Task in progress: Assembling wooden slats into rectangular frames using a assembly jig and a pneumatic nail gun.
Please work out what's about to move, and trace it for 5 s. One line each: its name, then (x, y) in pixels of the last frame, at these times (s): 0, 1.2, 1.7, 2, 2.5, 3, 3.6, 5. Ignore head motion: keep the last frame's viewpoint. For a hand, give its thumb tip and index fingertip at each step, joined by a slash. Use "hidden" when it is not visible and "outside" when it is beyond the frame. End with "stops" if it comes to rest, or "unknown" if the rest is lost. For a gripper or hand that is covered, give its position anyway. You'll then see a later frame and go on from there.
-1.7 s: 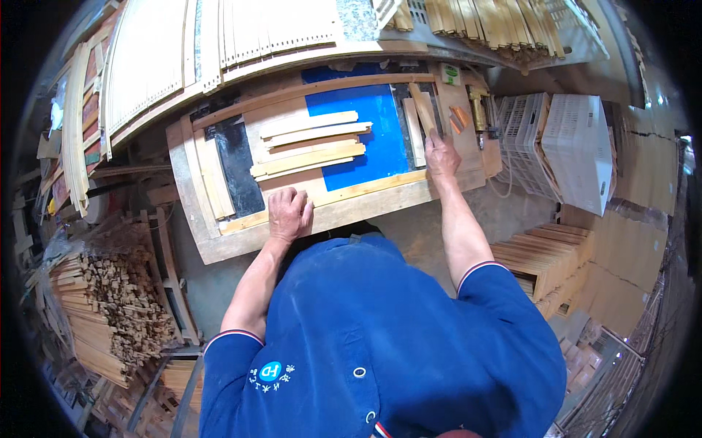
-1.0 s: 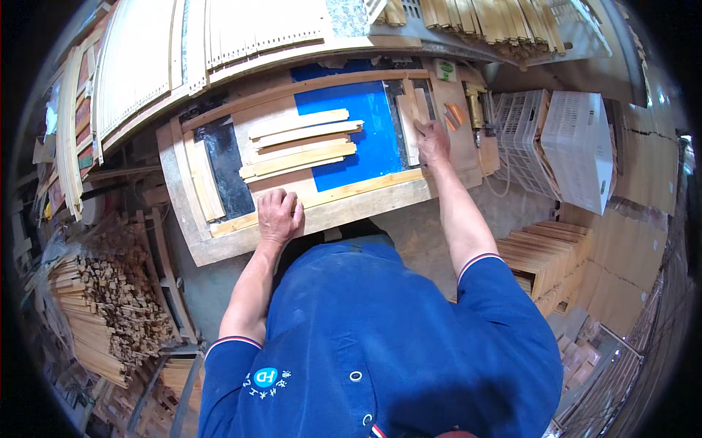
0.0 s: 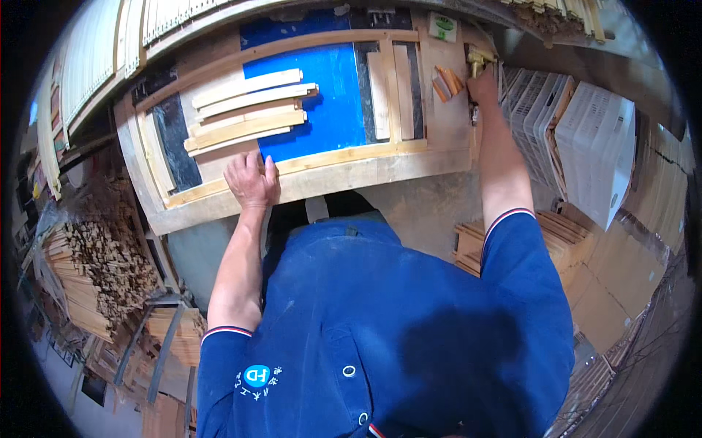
yellow pneumatic nail gun: (478, 68) (420, 48) (425, 113) (422, 160) (416, 158) (359, 118) (145, 99) (176, 201)
left hand: (270, 159)/(257, 153) (269, 162)/(258, 160) (269, 162)/(259, 159) (269, 162)/(259, 159) (266, 161)/(256, 158) (271, 167)/(258, 159) (244, 171)/(239, 175) (253, 168)/(244, 155)
right hand: (470, 76)/(486, 65) (418, 56)/(428, 56) (439, 130)/(436, 116) (445, 171)/(433, 157) (439, 166)/(428, 153) (371, 132)/(370, 118) (158, 97)/(171, 84) (187, 184)/(178, 186)

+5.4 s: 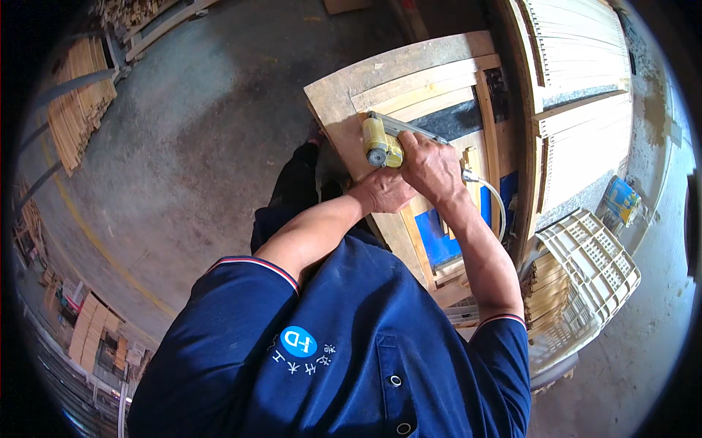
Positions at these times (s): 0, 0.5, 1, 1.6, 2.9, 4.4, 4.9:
yellow pneumatic nail gun: (389, 140) (455, 200) (472, 294) (485, 284) (474, 290) stops
rectangular wooden frame: (439, 181) (439, 181) (439, 181) (439, 181) (426, 259) hidden hidden
left hand: (409, 196)/(416, 187) (405, 196)/(404, 188) (393, 179)/(394, 174) (384, 167)/(385, 164) (391, 262)/(391, 253) (366, 213)/(360, 200) (523, 103)/(519, 85)
right hand: (406, 155)/(406, 142) (452, 217)/(460, 198) (456, 292)/(467, 292) (471, 278)/(481, 277) (436, 348)/(446, 344) (403, 278)/(401, 269) (371, 280)/(368, 279)

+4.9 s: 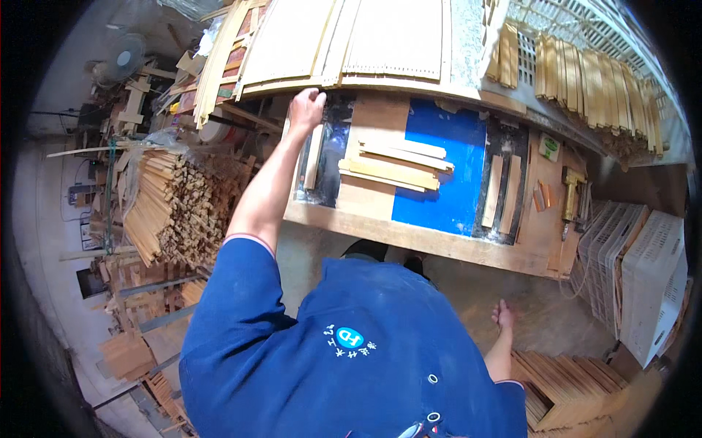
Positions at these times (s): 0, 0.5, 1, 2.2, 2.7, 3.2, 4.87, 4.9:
long wooden slat: (339, 38) (333, 28) (344, 84) (388, 218) (397, 224) stops
long curved wooden slat: hidden (242, 51) (242, 51) hidden (255, 45) (263, 27) (415, 121) (420, 121)
left hand: (324, 94)/(319, 92) (338, 52)/(338, 58) (314, 155)/(318, 154) (355, 204)/(351, 204) (257, 80)/(254, 80) (253, 76)/(253, 77) (367, 180)/(368, 176) (365, 180)/(366, 177)
right hand: (503, 299)/(500, 301) (477, 328)/(473, 331) (390, 187)/(388, 159) (420, 223)/(423, 217) (438, 233)/(444, 229) (444, 249)/(451, 245) (424, 133)/(428, 124) (418, 136)/(422, 126)

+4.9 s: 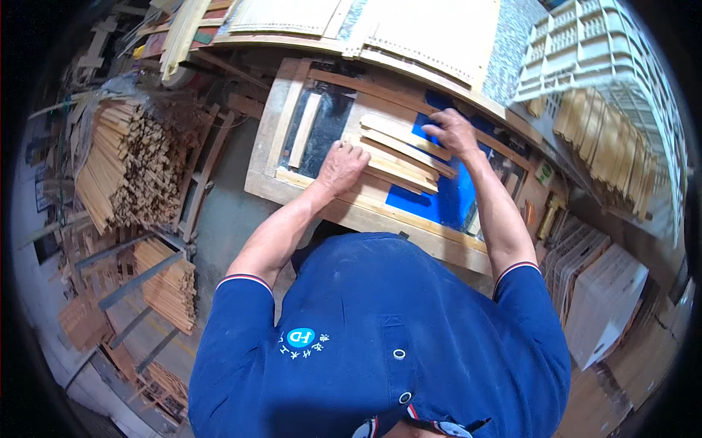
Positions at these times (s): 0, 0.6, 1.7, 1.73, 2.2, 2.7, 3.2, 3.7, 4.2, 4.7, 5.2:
yellow pneumatic nail gun: (551, 216) (551, 216) (551, 216) (551, 216) (551, 216) (551, 216) (551, 216) (551, 216) (564, 213) (534, 182) (530, 180)
short wooden slat: (397, 170) (319, 136) (305, 111) (298, 109) (299, 126) stops
short wooden slat: (406, 136) (408, 135) (492, 210) (492, 205) (503, 192) (501, 188) (499, 191) (493, 204) stops
left hand: (361, 163)/(362, 159) (307, 167)/(298, 153) (298, 128)/(298, 126) (299, 130)/(298, 127) (362, 195)/(362, 187) (364, 201)/(363, 192) (361, 197)/(362, 189) (372, 196)/(368, 190) stops
right hand: (427, 128)/(432, 118) (434, 143)/(433, 132) (485, 239)/(493, 231) (484, 237)/(492, 229) (487, 214)/(496, 207) (489, 207)/(492, 200) (485, 214)/(489, 198) (519, 210)/(524, 203) (554, 218)/(561, 218) (528, 184)/(532, 192) (525, 186)/(531, 194)

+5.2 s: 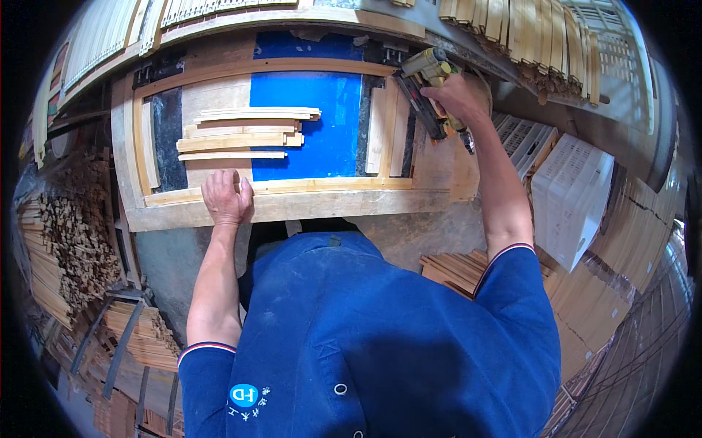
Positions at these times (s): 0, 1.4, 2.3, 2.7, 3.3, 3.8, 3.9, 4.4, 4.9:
yellow pneumatic nail gun: (426, 83) (402, 198) (181, 97) (135, 88) (139, 84) (151, 203) (152, 202) (152, 203) (176, 177)
left hand: (243, 179)/(235, 174) (244, 176)/(236, 172) (237, 182)/(228, 178) (225, 182)/(220, 184) (229, 184)/(223, 184) (240, 179)/(237, 168) (238, 181)/(236, 167) (239, 180)/(237, 166) (245, 182)/(242, 177)
right hand: (422, 93)/(434, 100) (420, 206)/(418, 196) (207, 104)/(225, 90) (161, 82)/(173, 77) (162, 81)/(180, 66) (173, 185)/(165, 183) (174, 186)/(166, 182) (170, 189)/(167, 182) (205, 176)/(189, 162)

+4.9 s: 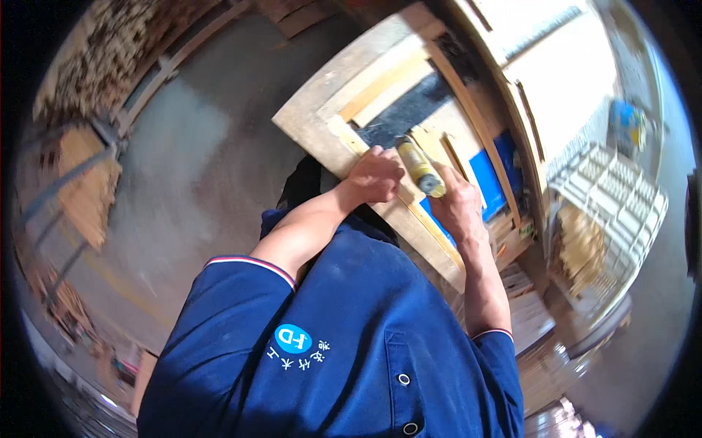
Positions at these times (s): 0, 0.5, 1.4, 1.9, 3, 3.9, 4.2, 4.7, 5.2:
yellow pneumatic nail gun: (420, 166) (502, 257) (516, 251) stops
rectangular wooden frame: (439, 159) (439, 159) (439, 159) (440, 164) (433, 289) hidden hidden hidden hidden
long wooden slat: hidden hidden hidden hidden hidden hidden (544, 51) (540, 22) (543, 34)
left hand: (395, 187)/(392, 179) (378, 170)/(379, 164) (368, 163)/(369, 158) (374, 164)/(368, 158) (381, 285)/(387, 287) (366, 206)/(364, 198) (375, 180)/(370, 171) (492, 32)/(486, 16) (508, 32)/(506, 40)
right hand: (431, 187)/(432, 166) (496, 265)/(505, 262) (501, 202)/(506, 197) (495, 176)/(507, 174) (455, 293)/(457, 294) (436, 263)/(437, 260) (435, 258)/(435, 252) (416, 285)/(415, 282) (404, 293)/(408, 290)

